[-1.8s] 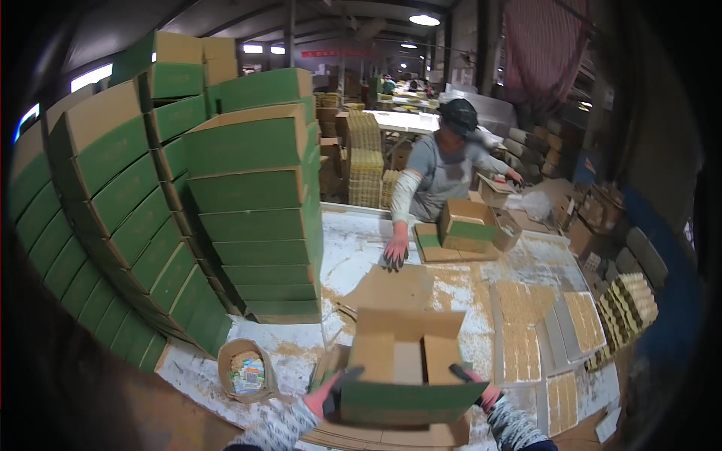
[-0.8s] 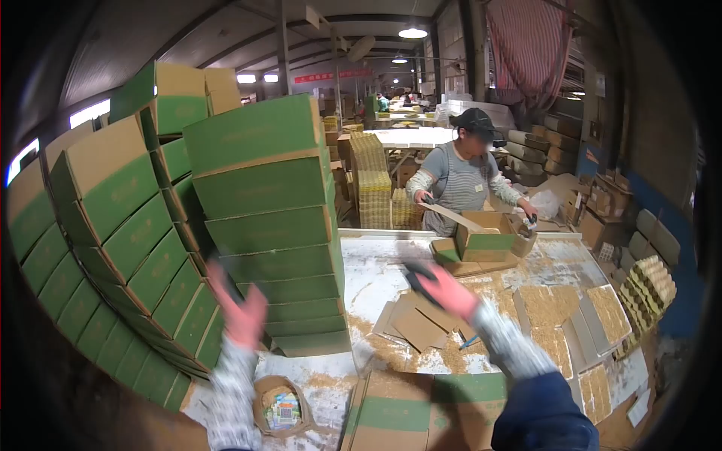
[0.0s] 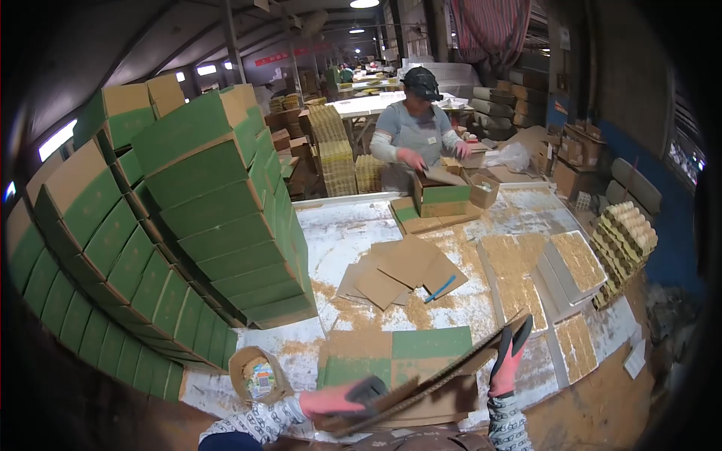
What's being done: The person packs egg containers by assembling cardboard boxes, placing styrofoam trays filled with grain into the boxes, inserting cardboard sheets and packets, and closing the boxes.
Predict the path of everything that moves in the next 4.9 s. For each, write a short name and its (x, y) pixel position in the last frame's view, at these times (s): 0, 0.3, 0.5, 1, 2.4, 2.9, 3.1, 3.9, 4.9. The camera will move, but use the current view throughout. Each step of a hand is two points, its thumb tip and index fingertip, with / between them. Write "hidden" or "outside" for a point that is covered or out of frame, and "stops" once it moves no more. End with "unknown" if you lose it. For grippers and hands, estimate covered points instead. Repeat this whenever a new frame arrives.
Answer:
green and brown cardboard box: (423, 383) (399, 367) (397, 356) (413, 368) (403, 366) (390, 345) (370, 358) (378, 362) (387, 376)
styrofoam tray of grain: (519, 300) (519, 300) (519, 300) (519, 300) (415, 345) (406, 366) (368, 359) (373, 369) (382, 377)
brown cardboard sheet: hidden hidden hidden hidden (410, 263) (410, 263) (410, 263) (410, 241) (390, 381)
left hand: (366, 406)/(375, 376) (367, 388)/(373, 366) (352, 380)/(343, 332) (332, 358)/(338, 340) (351, 347)/(348, 336) (346, 360)/(338, 332) (312, 365)/(312, 357) (259, 376)/(251, 375) (333, 382)/(320, 359)
right hand: (504, 331)/(528, 315) (405, 373)/(392, 352) (406, 352)/(394, 339) (450, 388)/(471, 370) (453, 348)/(458, 323) (433, 362)/(445, 344) (403, 267)/(402, 268) (448, 257)/(442, 237) (440, 391)/(437, 388)

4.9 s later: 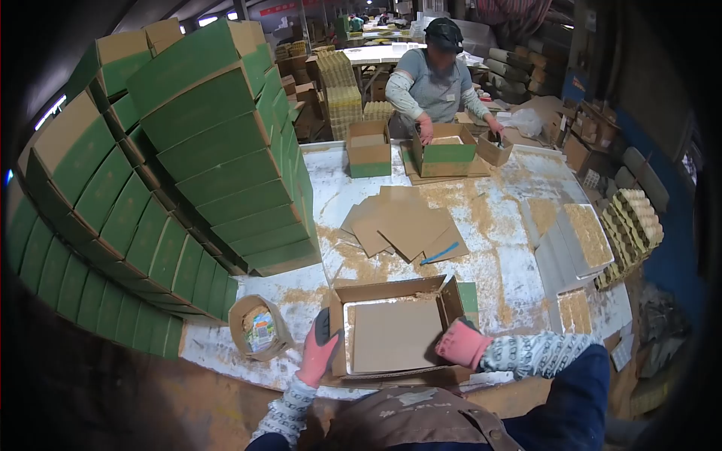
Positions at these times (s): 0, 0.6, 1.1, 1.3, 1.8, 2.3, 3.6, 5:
green and brown cardboard box: (395, 330) (395, 328) (402, 317) (413, 198) (188, 24) stops
green and brown cardboard box: (467, 302) (467, 302) (467, 302) (467, 302) (467, 302) (467, 302) (415, 332) (409, 319)
brown cardboard sheet: (397, 336) (393, 330) (406, 317) hidden hidden hidden hidden hidden
left hand: (339, 335)/(325, 310) (332, 336)/(315, 314) (356, 336)/(359, 325) (292, 246)/(305, 231) (138, 113)/(140, 102) (230, 209)/(215, 185) (404, 335)/(403, 315) (369, 311)/(363, 295)
right hand: (447, 351)/(444, 347) (449, 317)/(447, 279) (450, 316)/(448, 308) (480, 219)/(466, 218) outside/(267, 6) (401, 98)/(380, 107) (453, 324)/(452, 302) (599, 251)/(599, 258)

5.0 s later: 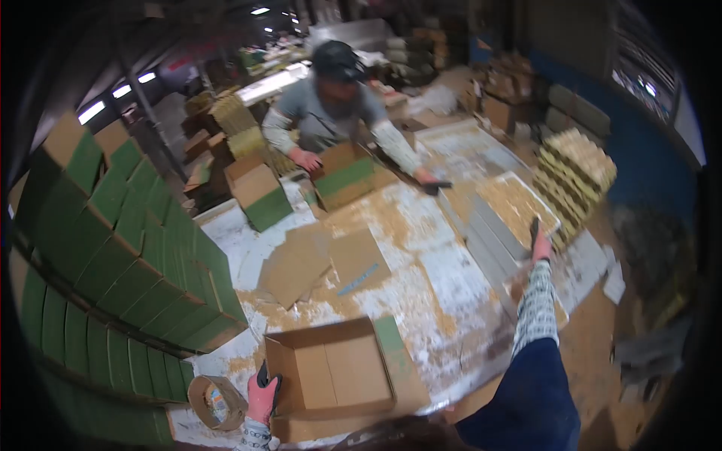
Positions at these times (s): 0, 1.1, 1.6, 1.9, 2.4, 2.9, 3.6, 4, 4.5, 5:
green and brown cardboard box: (329, 370) (334, 368) (338, 383) (338, 383) (338, 383) (321, 395) (339, 380) (215, 137) hidden hidden
styrofoam tray of grain: (519, 211) (340, 362) (343, 383) (343, 383) (343, 383) hidden hidden hidden hidden hidden
cardboard sheet with blue tape: (359, 260) (359, 260) (359, 260) (361, 258) (391, 267) (317, 385) (341, 381) hidden hidden hidden
left hand: (276, 379)/(269, 364) (277, 383)/(269, 365) (208, 391)/(204, 387) (225, 407)/(210, 401) (206, 406)/(197, 404) (270, 403)/(255, 380) (296, 406)/(271, 383) (92, 294)/(87, 280) (29, 225)/(33, 212) (29, 235)/(33, 231)
right hand: (537, 224)/(541, 228) (359, 369)/(354, 344) (329, 263)/(343, 255) (376, 266)/(394, 256) (422, 264)/(428, 250) (349, 410)/(333, 407) (365, 369)/(374, 352) (271, 148)/(265, 146) (68, 77)/(74, 87) (59, 126)/(68, 126)

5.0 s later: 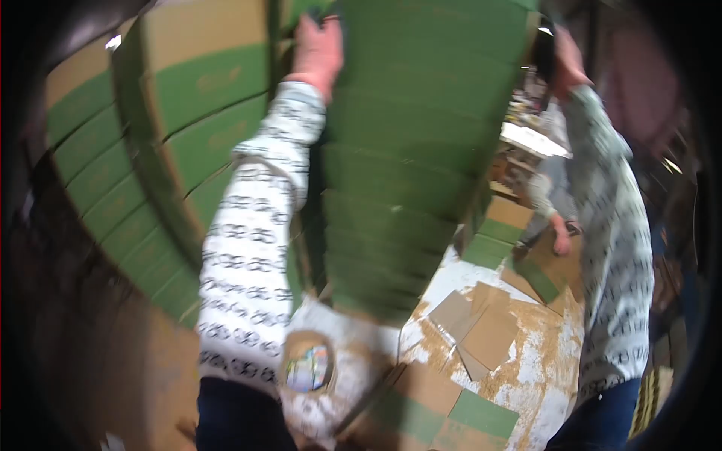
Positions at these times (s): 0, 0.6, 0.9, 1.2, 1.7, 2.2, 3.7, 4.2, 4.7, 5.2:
green and brown cardboard box: (440, 419) (429, 430) (471, 450) (481, 445) outside outside (519, 444) (527, 444) outside (510, 442)
stack of flattened cardboard boxes: (434, 426) (441, 419) (477, 438) (490, 430) (490, 435) (466, 439) stops
styrofoam tray of grain: outside outside outside outside outside outside outside (571, 442) (527, 419) (492, 441)
left hand: (330, 19)/(327, 25) (381, 424)/(362, 410) outside outside outside outside (465, 422)/(463, 407) (472, 418)/(471, 401) (480, 404)/(480, 393) (486, 437)/(488, 407)
right hand: (548, 29)/(528, 33) (444, 444)/(437, 446) (532, 436)/(519, 442) (544, 432)/(532, 438) outside/(540, 450) (583, 441)/(589, 428) outside outside outside/(572, 446) outside/(538, 440)

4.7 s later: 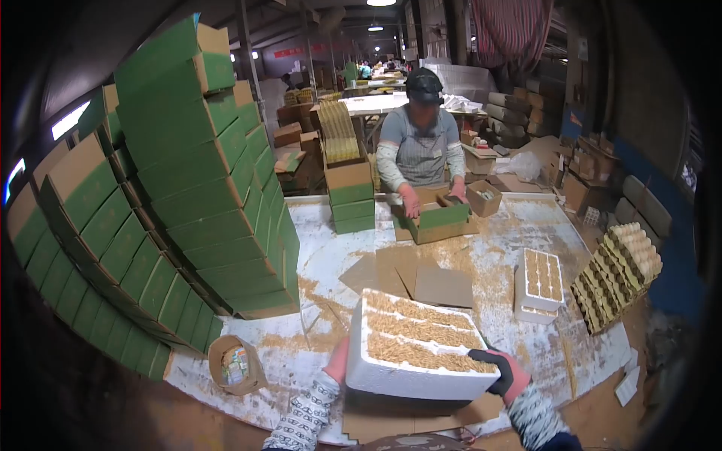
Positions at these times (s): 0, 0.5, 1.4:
green and brown cardboard box: (406, 404) (413, 372) (416, 391)
styrofoam tray of grain: (422, 344) (420, 378) (404, 396)
brown cardboard sheet: (443, 288) (443, 288) (449, 301)
small cardboard tub of packets: (236, 365) (236, 365) (293, 406)
left hand: (362, 344)/(363, 334) (362, 371)/(355, 343) (284, 402)/(276, 396)
right hand: (476, 381)/(474, 357) (451, 385)/(463, 361) (460, 306)/(454, 294)

